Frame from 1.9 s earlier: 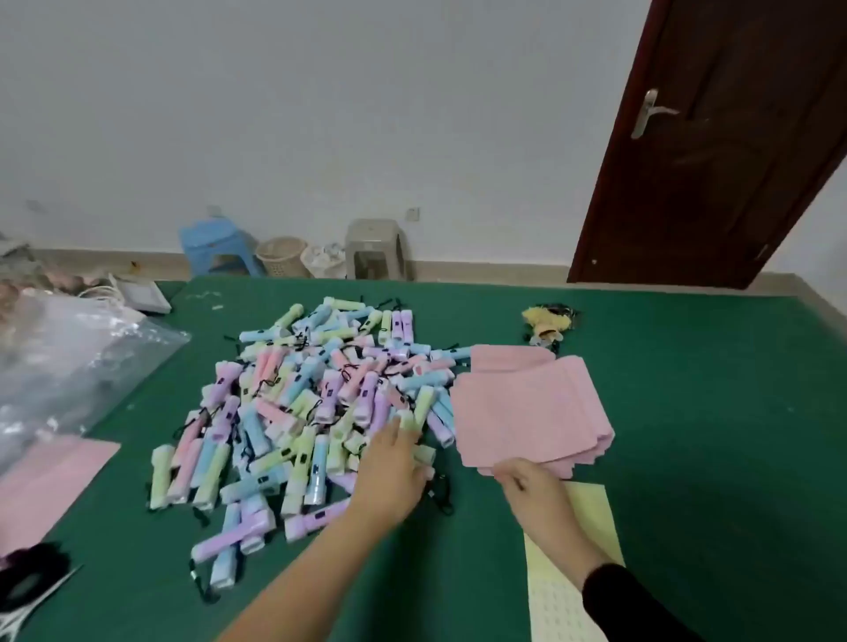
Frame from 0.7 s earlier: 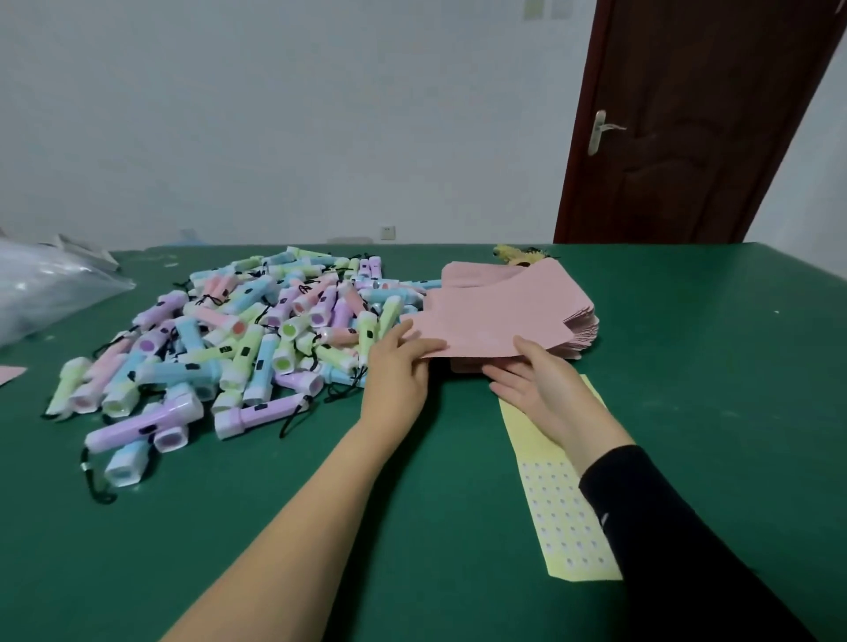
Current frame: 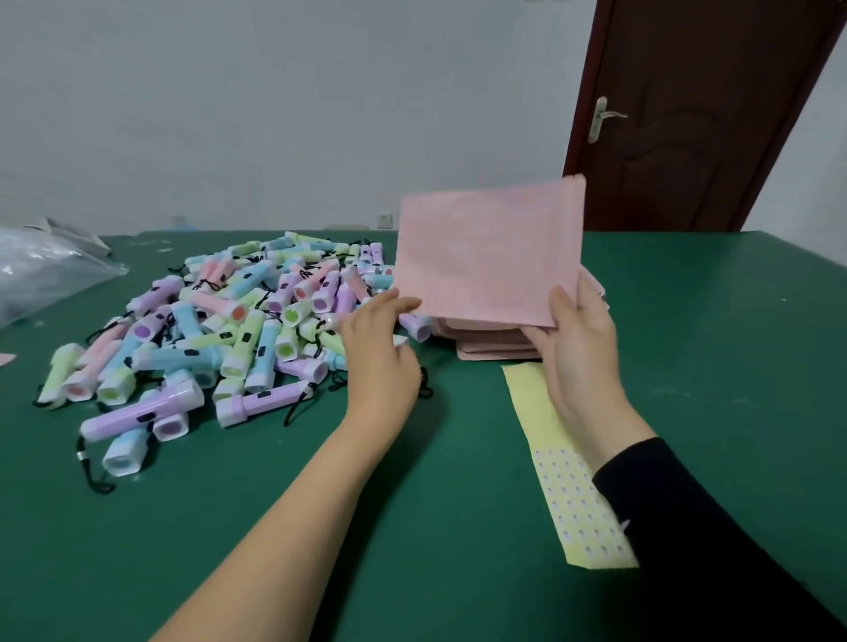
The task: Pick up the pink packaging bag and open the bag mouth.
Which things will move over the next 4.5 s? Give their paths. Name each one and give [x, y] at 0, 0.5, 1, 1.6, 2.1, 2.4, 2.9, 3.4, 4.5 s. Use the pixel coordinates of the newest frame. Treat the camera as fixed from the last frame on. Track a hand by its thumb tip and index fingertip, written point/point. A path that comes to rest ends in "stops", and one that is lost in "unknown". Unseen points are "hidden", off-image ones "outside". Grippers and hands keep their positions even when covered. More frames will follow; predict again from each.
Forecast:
pink packaging bag: [488, 254] [395, 269] [409, 276] [415, 293] [422, 293] [433, 211] [449, 299] [452, 317] [450, 305]
left hand: [392, 351]/[420, 304] [438, 311]/[429, 305] [441, 327]/[438, 315] [432, 332]/[431, 325] [439, 322]/[433, 322] [443, 314]/[461, 294] [449, 349]/[461, 347] [452, 366]/[472, 340] [463, 351]/[454, 308]
right hand: [550, 291]/[549, 254] [442, 329]/[427, 299] [440, 338]/[438, 315] [431, 345]/[434, 324] [447, 342]/[441, 338] [458, 335]/[462, 309] [470, 350]/[470, 372] [473, 358]/[477, 379] [447, 353]/[431, 324]

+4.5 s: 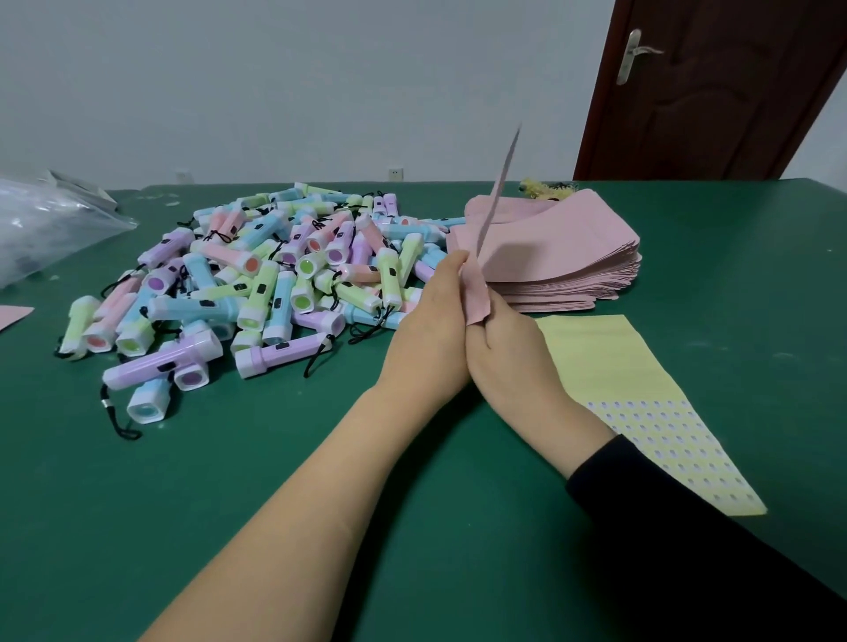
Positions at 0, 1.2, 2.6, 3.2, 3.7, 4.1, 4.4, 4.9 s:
left hand: [488, 300]/[478, 255] [460, 308]/[449, 243] [495, 324]/[452, 250] [513, 282]/[532, 291] [460, 253]/[498, 269] [482, 268]/[518, 274] [457, 248]/[507, 263] [493, 271]/[522, 276]
right hand: [471, 303]/[453, 273] [528, 320]/[501, 233] [532, 320]/[513, 261] [516, 322]/[499, 244] [521, 271]/[550, 273] [474, 312]/[455, 295] [467, 325]/[457, 310] [471, 320]/[461, 291]

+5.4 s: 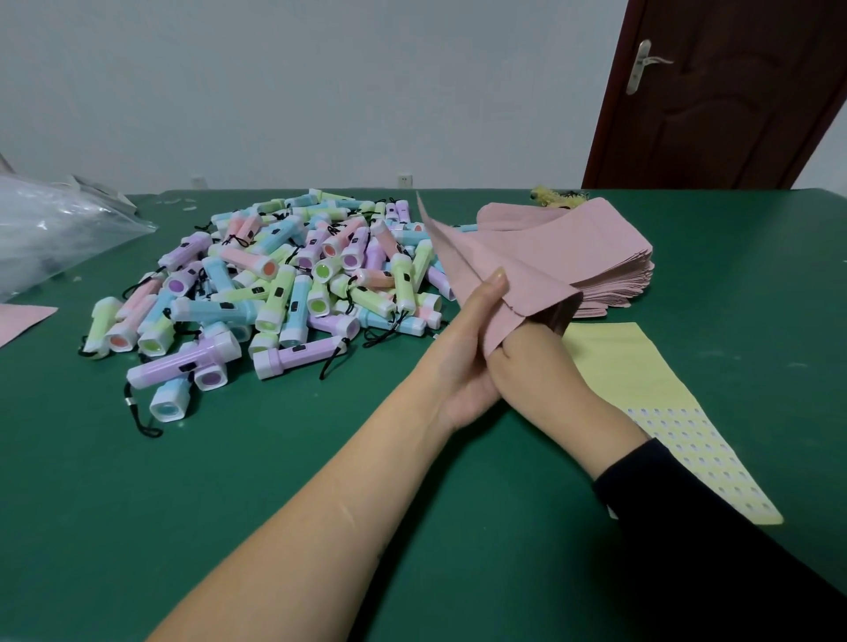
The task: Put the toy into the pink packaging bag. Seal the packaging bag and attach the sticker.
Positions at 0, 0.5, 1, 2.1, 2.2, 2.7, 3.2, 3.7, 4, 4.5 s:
pink packaging bag: [500, 278] [391, 238] [334, 255] [466, 247] [467, 245] [473, 237] [519, 221] [477, 258] [460, 270] [462, 304]
light green toy flashlight: [402, 283] hidden hidden [479, 247] [477, 266] [459, 271] hidden hidden hidden hidden
left hand: [510, 284]/[541, 290] [376, 228]/[432, 237] [277, 236]/[382, 236] [430, 226]/[526, 243] [434, 227]/[535, 240] [417, 215]/[520, 229] [430, 188]/[496, 251] [435, 300]/[439, 292] [435, 301]/[435, 289] [446, 313]/[445, 308]
right hand: [499, 340]/[494, 348] [461, 328]/[421, 304] [402, 283]/[402, 270] [475, 262]/[490, 234] [474, 259]/[479, 257] [537, 287]/[529, 247] [531, 272]/[517, 272] [509, 278]/[504, 263] [474, 324]/[473, 303] [474, 313]/[476, 313]

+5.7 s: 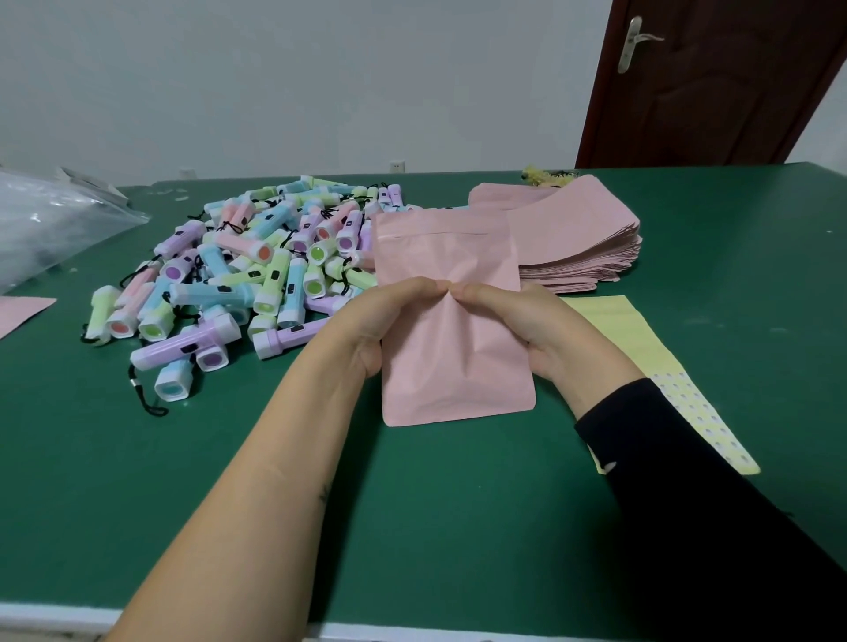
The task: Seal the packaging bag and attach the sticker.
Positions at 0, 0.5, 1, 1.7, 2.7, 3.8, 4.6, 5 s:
pink packaging bag: [453, 318] [457, 324] [457, 330] [453, 332] [468, 342] [468, 342] [458, 344] [464, 353]
left hand: [447, 290]/[453, 296] [452, 301]/[452, 302] [451, 305]/[442, 298] [441, 303]/[433, 280] [400, 284]/[399, 272] [400, 267]/[399, 289] [415, 267]/[417, 272] [420, 283]/[412, 283]
right hand: [448, 292]/[450, 290] [449, 296]/[448, 297] [455, 304]/[465, 296] [446, 313]/[449, 304] [459, 323]/[467, 314] [458, 321]/[466, 314] [449, 323]/[454, 314] [452, 331]/[456, 321]

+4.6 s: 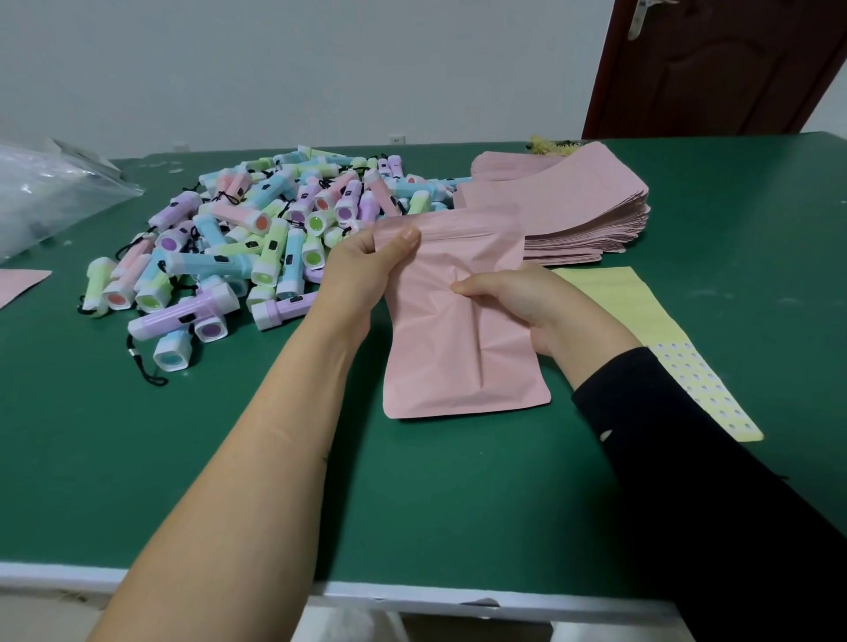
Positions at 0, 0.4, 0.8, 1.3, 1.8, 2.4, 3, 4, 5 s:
pink packaging bag: [461, 314] [466, 323] [470, 327] [465, 336] [464, 340] [460, 349] [456, 351] [471, 327] [459, 313]
left hand: [417, 234]/[418, 240] [421, 251]/[413, 252] [433, 252]/[427, 259] [431, 254]/[418, 274] [438, 253]/[404, 275] [452, 244]/[442, 264] [466, 233]/[457, 249] [426, 250]/[390, 274] [403, 219]/[417, 237]
right hand: [451, 293]/[456, 283] [454, 300]/[459, 290] [454, 306]/[460, 294] [447, 315]/[449, 296] [444, 319]/[452, 307] [443, 323]/[442, 312] [441, 326]/[443, 315] [453, 302]/[464, 285] [519, 212]/[518, 240]

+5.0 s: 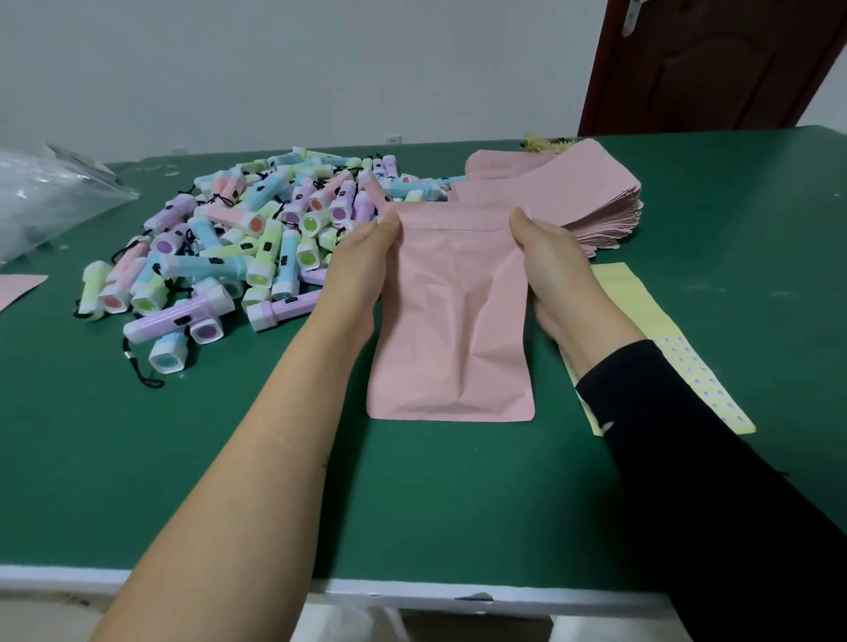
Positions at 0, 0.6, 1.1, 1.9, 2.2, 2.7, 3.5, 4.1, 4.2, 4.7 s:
pink packaging bag: [453, 311] [455, 278] [453, 283] [455, 332] [429, 322] [429, 322] [429, 322] [429, 322] [429, 322] [438, 326]
yellow sticker sheet: [648, 338] [648, 338] [648, 338] [648, 338] [648, 338] [633, 332] [620, 337] [610, 335] [613, 338] [597, 368]
small round sticker: hidden hidden hidden hidden hidden hidden [551, 297] [552, 285] [559, 272] [526, 284]
left hand: [396, 218]/[410, 236] [443, 246]/[435, 244] [445, 262]/[438, 256] [474, 272]/[466, 247] [589, 350]/[561, 310] [568, 324]/[545, 295] [543, 294]/[534, 320] [545, 297]/[533, 320] [556, 298]/[541, 313] [422, 271]/[403, 258]
right hand: [512, 209]/[511, 237] [469, 248]/[473, 238] [455, 263]/[465, 252] [501, 258]/[512, 234] [587, 257]/[570, 244] [563, 316]/[563, 307] [555, 295]/[549, 294] [558, 280]/[552, 285] [564, 270]/[558, 269] [530, 290]/[528, 285]

